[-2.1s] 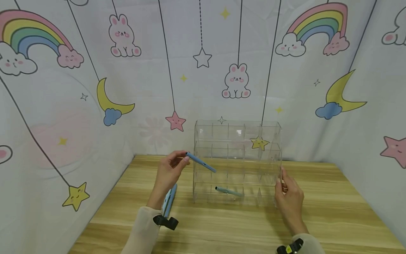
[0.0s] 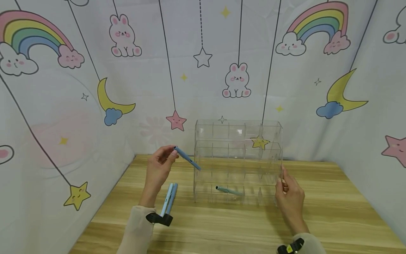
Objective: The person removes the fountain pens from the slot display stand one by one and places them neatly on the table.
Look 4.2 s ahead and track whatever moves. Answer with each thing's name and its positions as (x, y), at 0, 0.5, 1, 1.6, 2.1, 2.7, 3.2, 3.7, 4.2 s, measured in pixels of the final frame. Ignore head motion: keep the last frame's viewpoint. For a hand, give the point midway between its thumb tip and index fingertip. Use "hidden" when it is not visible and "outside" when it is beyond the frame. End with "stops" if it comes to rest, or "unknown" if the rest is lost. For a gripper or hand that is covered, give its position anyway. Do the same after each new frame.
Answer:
blue fountain pen: (187, 158) (185, 157) (177, 161) (171, 165) (167, 166) (165, 171) (164, 174) (162, 175) (164, 178)
left hand: (174, 150) (171, 148) (167, 148) (165, 148) (164, 148) (164, 152) (163, 154) stops

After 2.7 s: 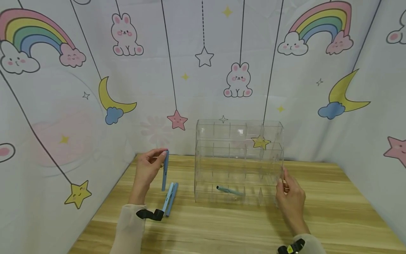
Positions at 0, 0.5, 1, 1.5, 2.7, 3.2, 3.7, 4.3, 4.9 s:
blue fountain pen: (166, 170) (164, 173) (163, 175) (164, 177) (162, 187) (161, 190) (161, 196) (163, 197) (163, 199)
left hand: (164, 151) (164, 154) (162, 156) (164, 157) (164, 165) (163, 168) (163, 175) (163, 177) (163, 181)

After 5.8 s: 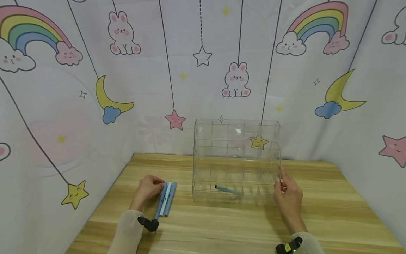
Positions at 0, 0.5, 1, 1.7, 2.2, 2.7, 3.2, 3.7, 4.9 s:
left hand: (162, 183) (161, 181) (163, 182) (162, 181) (161, 181) (162, 174) (171, 169) (176, 167) (193, 172)

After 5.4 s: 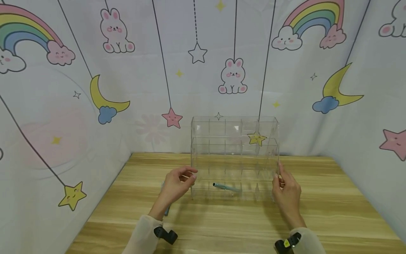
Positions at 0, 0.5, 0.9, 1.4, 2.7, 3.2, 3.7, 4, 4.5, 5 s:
left hand: (194, 174) (198, 176) (201, 179) (204, 180) (209, 180) (211, 180) (213, 181) (214, 183) stops

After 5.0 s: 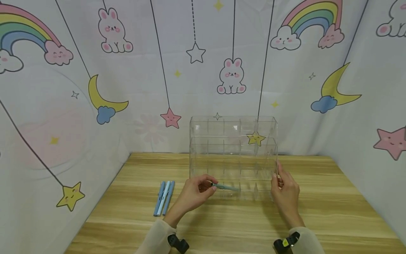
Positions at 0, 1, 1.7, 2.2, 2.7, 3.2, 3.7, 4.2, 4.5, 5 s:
gray-green fountain pen: (225, 187) (218, 184) (201, 190) (198, 188) (184, 184) (180, 186) (178, 189) (177, 191) stops
left hand: (214, 185) (206, 176) (201, 168) (196, 165) (184, 159) (180, 161) (179, 165) (178, 168) (178, 169) (179, 172)

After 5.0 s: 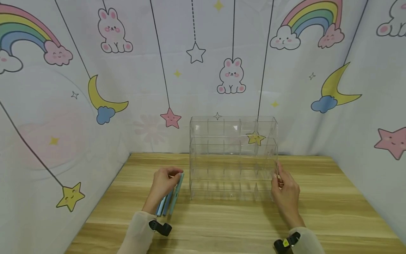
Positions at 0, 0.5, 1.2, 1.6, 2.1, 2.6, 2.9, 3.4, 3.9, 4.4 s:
left hand: (179, 172) (179, 175) (178, 177) (178, 177) (177, 178) (174, 177) (174, 177) (175, 178) (174, 178) (158, 170)

